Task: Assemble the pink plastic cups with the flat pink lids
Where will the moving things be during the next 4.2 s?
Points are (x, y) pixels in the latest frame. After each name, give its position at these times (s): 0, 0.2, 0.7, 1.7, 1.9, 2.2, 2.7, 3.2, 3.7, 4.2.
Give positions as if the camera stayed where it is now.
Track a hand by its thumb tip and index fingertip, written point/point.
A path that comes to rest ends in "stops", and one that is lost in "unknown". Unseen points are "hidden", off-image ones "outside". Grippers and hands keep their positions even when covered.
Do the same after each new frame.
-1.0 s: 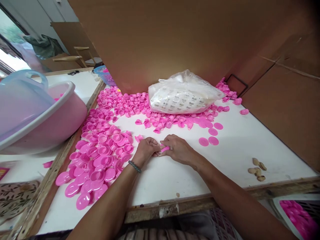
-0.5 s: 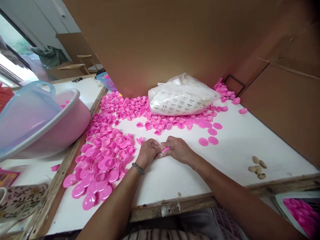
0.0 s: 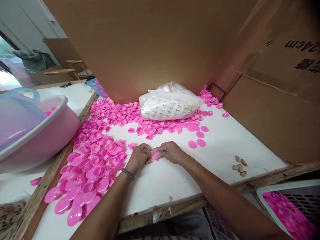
left hand: (159, 152)/(152, 150) (158, 152)/(152, 150) (159, 152)/(151, 151) (182, 151)/(181, 149) (173, 150)/(173, 151) (156, 152)/(153, 142) (155, 151)/(152, 141) (156, 151)/(154, 144) (154, 149)/(148, 149) (155, 149)/(149, 150)
right hand: (156, 156)/(152, 152) (157, 154)/(154, 147) (157, 153)/(163, 158) (180, 129)/(182, 134) (178, 128)/(178, 132) (163, 139)/(166, 144) (159, 145)/(159, 152) (155, 146)/(155, 150) (153, 153)/(152, 152) (151, 155)/(154, 151)

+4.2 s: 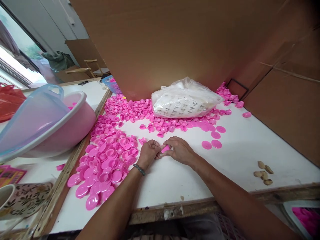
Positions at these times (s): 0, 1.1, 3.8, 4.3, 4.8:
left hand: (167, 148)/(161, 148) (166, 148)/(161, 149) (167, 147)/(168, 149) (167, 146)/(162, 147) (170, 146)/(162, 146)

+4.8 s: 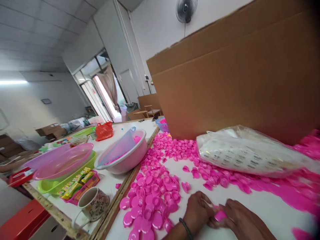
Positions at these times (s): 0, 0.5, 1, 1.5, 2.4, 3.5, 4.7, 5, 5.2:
flat pink lid: hidden hidden hidden hidden (219, 211) (215, 209) (215, 214) (215, 216) (215, 217)
small pink plastic cup: hidden hidden hidden hidden (224, 199) (215, 205) hidden hidden hidden
left hand: (223, 207)/(210, 203) (221, 208)/(214, 207) (223, 209)/(217, 211) (172, 173)/(167, 170) (224, 219)/(218, 203) (218, 214)/(215, 198) (217, 212)/(207, 205) (217, 215)/(206, 204) (218, 215)/(207, 207)
right hand: (220, 212)/(225, 220) (222, 214)/(232, 226) (221, 213)/(234, 227) (276, 210)/(282, 214) (223, 201)/(225, 207) (224, 210)/(223, 219) (212, 219)/(215, 213) (216, 219)/(209, 212) (217, 220)/(209, 213)

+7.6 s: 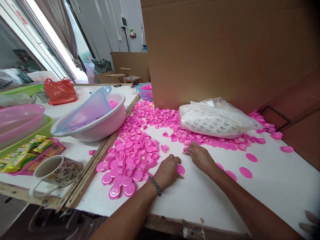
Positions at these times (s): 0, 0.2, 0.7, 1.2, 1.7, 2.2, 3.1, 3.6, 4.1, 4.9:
flat pink lid: (180, 170) (179, 164) (183, 161) (186, 161) (184, 155) (189, 150) (186, 161) (182, 162) (186, 164) (187, 160)
small pink plastic cup: (186, 149) (191, 152) (185, 153) (191, 153) (189, 154) (197, 150) (184, 155) (181, 158) (184, 159) hidden
left hand: (183, 178)/(180, 165) (181, 169)/(179, 162) (184, 163)/(180, 156) (186, 162)/(183, 160) (182, 160)/(182, 159) (184, 157)/(184, 151) (185, 163)/(183, 152) (183, 163)/(182, 152) (186, 158)/(179, 156) (187, 157)/(179, 157)
right hand: (186, 150)/(186, 156) (191, 153)/(191, 158) (188, 156)/(184, 159) (191, 155)/(191, 161) (190, 156)/(190, 162) (198, 151)/(199, 158) (189, 158)/(187, 163) (190, 162)/(186, 167) (186, 159)/(182, 155) (185, 162)/(184, 157)

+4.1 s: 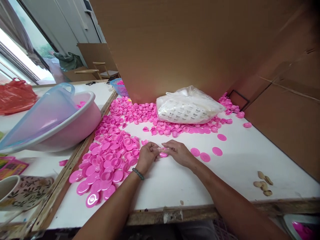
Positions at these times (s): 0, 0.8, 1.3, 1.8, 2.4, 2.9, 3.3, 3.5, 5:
flat pink lid: (163, 155) (165, 151) (164, 151) (164, 150) (163, 151) (139, 142) hidden hidden hidden
flat pink lid: (195, 152) (195, 152) (195, 152) (195, 152) (195, 152) (195, 152) (195, 152) (195, 152) (168, 156)
small pink plastic cup: hidden hidden hidden hidden hidden hidden hidden (182, 136) (166, 150)
left hand: (164, 149)/(159, 149) (165, 148)/(159, 149) (166, 150)/(160, 152) (166, 149)/(160, 151) (165, 148)/(158, 151) (145, 142)/(141, 141) (152, 144)/(148, 142) (191, 165)/(190, 159) (170, 155)/(168, 146)
right hand: (165, 150)/(162, 146) (164, 152)/(164, 148) (166, 152)/(164, 151) (164, 153)/(162, 148) (159, 155)/(160, 152) (184, 134)/(182, 131) (184, 137)/(179, 131) (188, 137)/(183, 133) (171, 151)/(171, 156)

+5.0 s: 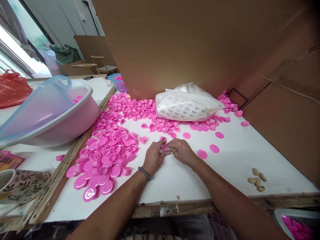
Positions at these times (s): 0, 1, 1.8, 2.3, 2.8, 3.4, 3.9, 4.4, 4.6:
flat pink lid: (186, 135) (186, 135) (186, 135) (186, 135) (175, 144) (161, 147) (161, 148) (165, 150) (161, 149)
small pink plastic cup: hidden hidden hidden hidden hidden (172, 136) (161, 145) (163, 145) hidden
left hand: (168, 151)/(166, 142) (164, 144)/(159, 147) (165, 149)/(159, 148) (168, 151)/(160, 148) (139, 139)/(134, 138) (164, 150)/(162, 142) (162, 149)/(161, 142) (164, 146)/(162, 145) (164, 144)/(158, 145)
right hand: (169, 147)/(169, 153) (162, 154)/(164, 149) (163, 157)/(160, 149) (165, 153)/(163, 150) (181, 140)/(179, 144) (171, 138)/(171, 142) (165, 147)/(161, 152) (165, 142)/(164, 148) (163, 148)/(160, 146)

